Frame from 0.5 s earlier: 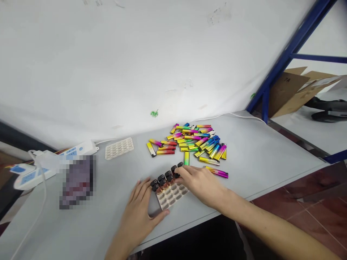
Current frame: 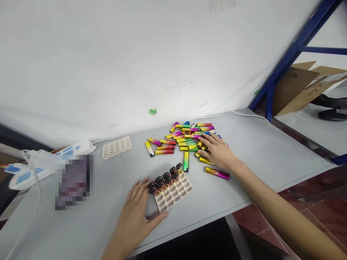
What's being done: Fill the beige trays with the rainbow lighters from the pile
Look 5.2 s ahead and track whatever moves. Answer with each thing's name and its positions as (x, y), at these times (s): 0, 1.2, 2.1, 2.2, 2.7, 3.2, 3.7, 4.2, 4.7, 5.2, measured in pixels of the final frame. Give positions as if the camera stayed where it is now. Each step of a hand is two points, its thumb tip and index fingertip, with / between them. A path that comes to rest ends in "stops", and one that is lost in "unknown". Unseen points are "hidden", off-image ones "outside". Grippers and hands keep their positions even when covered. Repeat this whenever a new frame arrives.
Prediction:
red and gold lighter: (175, 178) (175, 178) (175, 177) (175, 177) (173, 168) (183, 172) (185, 173) (193, 234) (194, 245) (195, 259)
right hand: (199, 150)/(199, 138) (188, 141)/(189, 135) (173, 174)/(170, 174) (171, 172)/(170, 175) (169, 161)/(169, 163) (186, 166)/(182, 166) (184, 170)/(183, 172) (193, 259)/(186, 216) (194, 255)/(187, 254) outside/(197, 241)

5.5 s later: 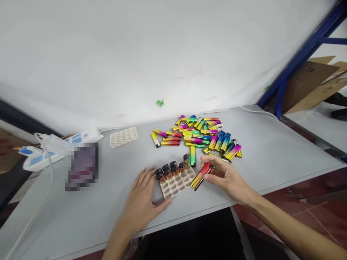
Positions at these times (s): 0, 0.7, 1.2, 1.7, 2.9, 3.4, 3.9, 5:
red and gold lighter: (201, 176) (188, 165) stops
green and gold lighter: (192, 155) (192, 155) (194, 153) (199, 137) (197, 144) (179, 146) (179, 163) (181, 164)
right hand: (203, 174)/(199, 160) (194, 166)/(186, 160) (196, 155)/(190, 155) (200, 125)/(197, 143) (197, 134)/(192, 149) (177, 143)/(181, 138) (176, 165)/(175, 161) (177, 163)/(178, 165)

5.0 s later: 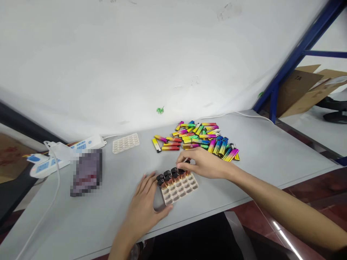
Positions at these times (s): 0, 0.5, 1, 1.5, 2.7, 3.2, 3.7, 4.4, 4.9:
red and gold lighter: (171, 148) (170, 148) (190, 144) (199, 146) (197, 148) (185, 169) (165, 190) stops
left hand: (169, 202)/(163, 180) (169, 203)/(163, 181) (169, 202)/(164, 178) (167, 202)/(164, 178) (168, 202)/(164, 179) (171, 203)/(163, 179) (172, 203)/(165, 180) (172, 206)/(163, 182) (164, 195)/(157, 171)
right hand: (178, 167)/(179, 169) (176, 151)/(176, 147) (190, 136)/(192, 137) (197, 136)/(201, 153) (200, 136)/(194, 153) (185, 175)/(184, 164) (166, 194)/(164, 189) (178, 139)/(179, 140) (180, 143)/(180, 142)

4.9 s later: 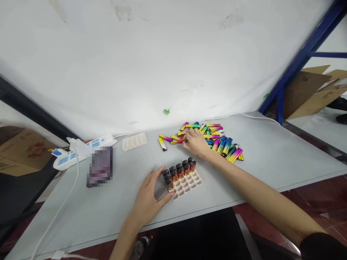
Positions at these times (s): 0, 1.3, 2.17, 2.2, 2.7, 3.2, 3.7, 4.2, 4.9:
red and gold lighter: (178, 142) (198, 146) (196, 146) (197, 146) (177, 179) stops
red and gold lighter: (177, 138) (177, 138) (177, 138) (177, 138) (177, 138) (177, 138) (177, 138) (178, 139) (197, 139)
left hand: (169, 189)/(162, 167) (176, 195)/(162, 168) (176, 192)/(162, 168) (176, 192)/(162, 168) (177, 195)/(165, 170) stops
right hand: (184, 142)/(184, 141) (198, 134)/(198, 151) (196, 140)/(195, 146) (196, 141)/(196, 146) (179, 181)/(177, 175) (195, 185)/(179, 180) (187, 178)/(176, 175) (179, 143)/(183, 139) (196, 130)/(194, 137)

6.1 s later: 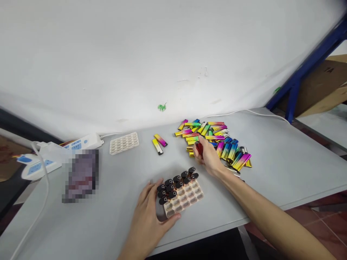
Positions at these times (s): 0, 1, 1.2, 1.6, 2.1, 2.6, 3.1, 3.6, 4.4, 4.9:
red and gold lighter: (199, 149) (185, 191) (181, 191) stops
red and gold lighter: hidden hidden hidden hidden hidden (199, 130) (195, 145) (195, 148) (203, 153) (203, 153)
right hand: (197, 136)/(198, 155) (190, 199)/(185, 190) (184, 198)/(180, 191) (191, 166)/(191, 166) (194, 135)/(196, 135) (197, 134)/(196, 132) (195, 138)/(190, 146) (198, 144)/(191, 152) (202, 140)/(206, 162) (203, 140)/(205, 161)

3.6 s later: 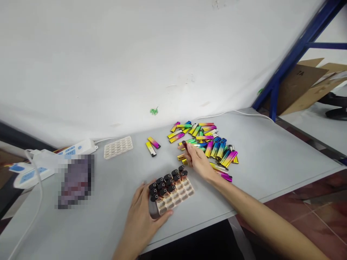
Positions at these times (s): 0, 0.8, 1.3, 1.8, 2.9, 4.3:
red and gold lighter: (186, 148) (194, 153) (194, 153) (199, 162) (180, 184) (180, 184)
right hand: (187, 145)/(182, 152) (192, 141)/(196, 160) (193, 140)/(196, 159) (195, 160)/(197, 160) (203, 136)/(205, 142) (187, 138)/(185, 146)

